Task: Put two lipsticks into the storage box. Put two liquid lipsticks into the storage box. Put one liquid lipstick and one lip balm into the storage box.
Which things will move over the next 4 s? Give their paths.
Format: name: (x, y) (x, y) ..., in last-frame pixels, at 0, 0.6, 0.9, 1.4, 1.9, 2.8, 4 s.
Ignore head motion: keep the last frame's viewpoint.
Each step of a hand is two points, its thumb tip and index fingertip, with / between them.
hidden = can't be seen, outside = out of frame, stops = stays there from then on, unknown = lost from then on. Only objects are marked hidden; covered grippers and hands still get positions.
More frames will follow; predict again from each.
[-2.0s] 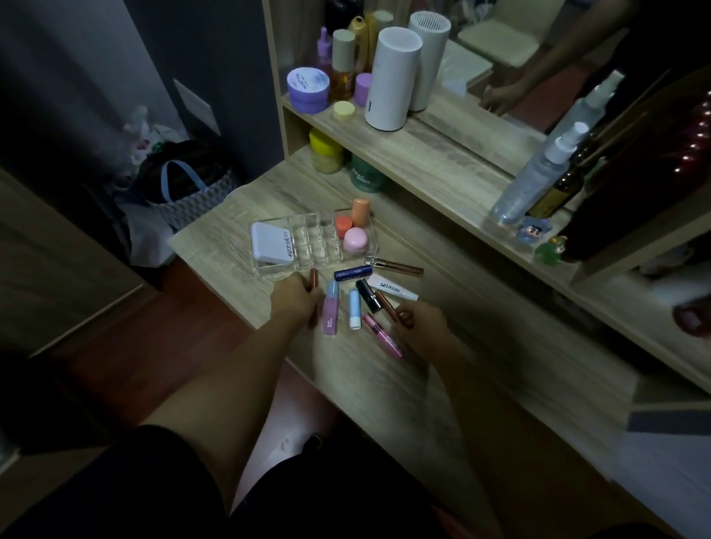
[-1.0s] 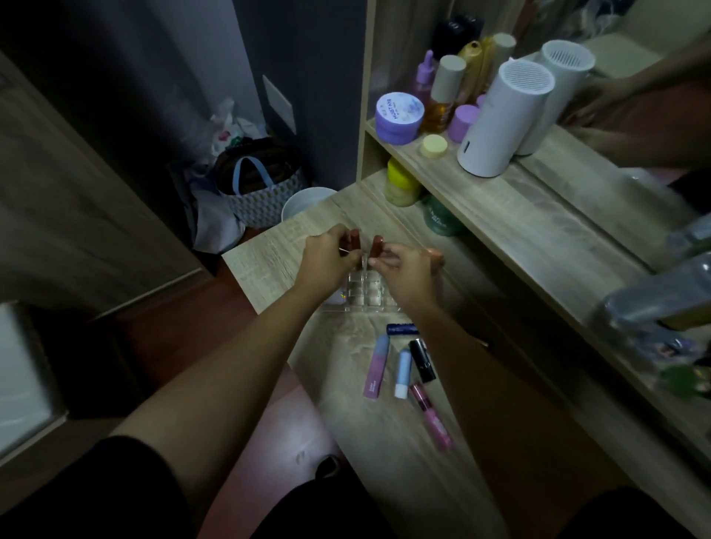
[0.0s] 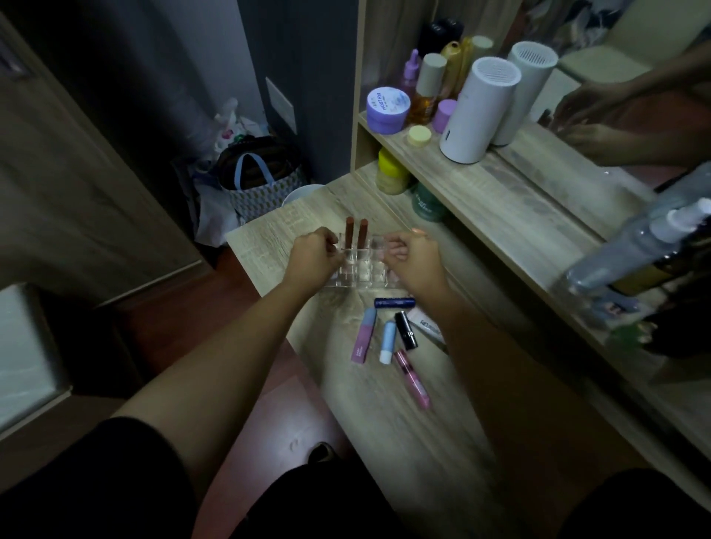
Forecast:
blue and purple liquid lipstick: (363, 335) (369, 325) (368, 321) (363, 289) (337, 234) (349, 248) (348, 248)
gold cosmetic tube with silver cap: hidden (441, 309) (438, 304) (438, 290) (399, 221) (386, 234) (382, 232)
left hand: (340, 258)/(334, 247) (370, 324)/(358, 320) (373, 329)/(357, 326) (370, 295)/(354, 289) (348, 233)/(337, 229) (359, 251)/(343, 242) (379, 336)/(369, 331)
right hand: (386, 258)/(389, 242) (462, 326)/(456, 312) (451, 314)/(446, 299) (436, 302)/(436, 286) (389, 232)/(392, 227) (381, 248)/(384, 238) (432, 345)/(432, 340)

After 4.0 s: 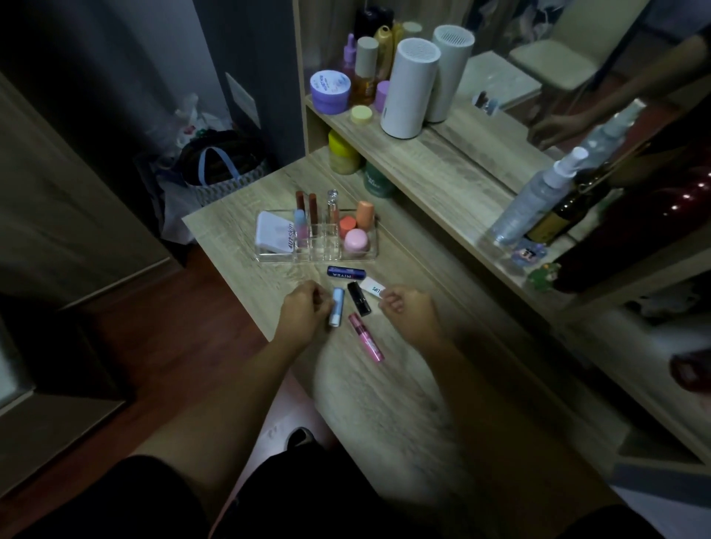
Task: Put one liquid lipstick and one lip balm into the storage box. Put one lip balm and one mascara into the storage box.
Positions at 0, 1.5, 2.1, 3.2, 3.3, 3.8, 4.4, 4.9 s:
pink liquid lipstick: (366, 338) (316, 239) (313, 213) (317, 222) stops
white lip balm squeeze tube: (377, 289) (364, 237) (343, 236) (333, 228) stops
light blue lip balm stick: (336, 307) (336, 307) (336, 307) (336, 307) (336, 307) (335, 302) (300, 262) (293, 236)
dark blue Nivea lip balm: (347, 272) (347, 272) (347, 272) (347, 272) (347, 272) (347, 270) (335, 253) (320, 234)
left hand: (332, 301)/(323, 297) (324, 243)/(318, 235) (315, 213)/(311, 202) (316, 216)/(307, 204) (315, 219)/(308, 207) (339, 312)/(327, 297) (308, 271)/(298, 262) (299, 242)/(293, 233)
right hand: (381, 306)/(382, 301) (363, 239)/(364, 231) (341, 226)/(341, 216) (343, 234)/(347, 213) (348, 236)/(350, 219) (353, 279)/(354, 271) (339, 265)/(340, 252) (315, 246)/(320, 233)

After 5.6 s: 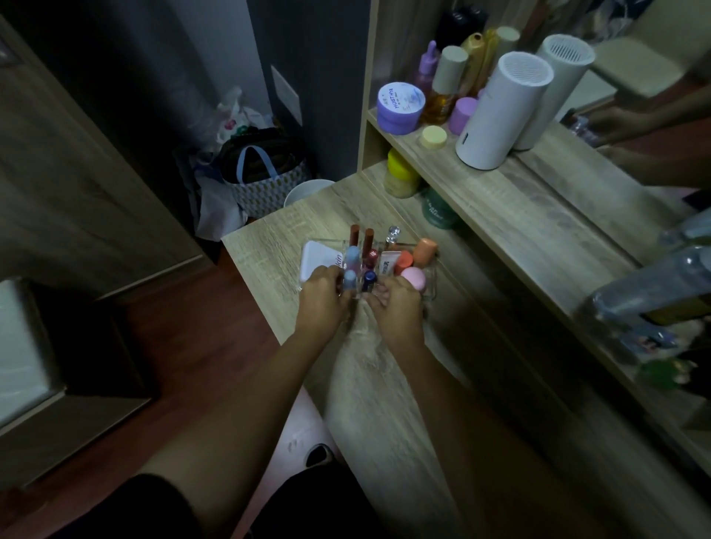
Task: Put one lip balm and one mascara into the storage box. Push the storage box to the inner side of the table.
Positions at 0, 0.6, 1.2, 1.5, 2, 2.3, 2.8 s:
black lipstick tube: hidden (412, 337) (393, 276) (388, 276) (386, 281) stops
left hand: (351, 277)/(343, 281) (370, 346)/(366, 317) (370, 359)/(369, 320) (371, 360)/(369, 320) (370, 360)/(368, 321) (369, 358)/(368, 321) (336, 306)/(312, 280)
right hand: (373, 295)/(376, 279) (405, 332)/(413, 328) (390, 284)/(402, 265) (389, 283)/(401, 265) (385, 288)/(396, 271) (383, 291)/(395, 271) (396, 315)/(433, 274)

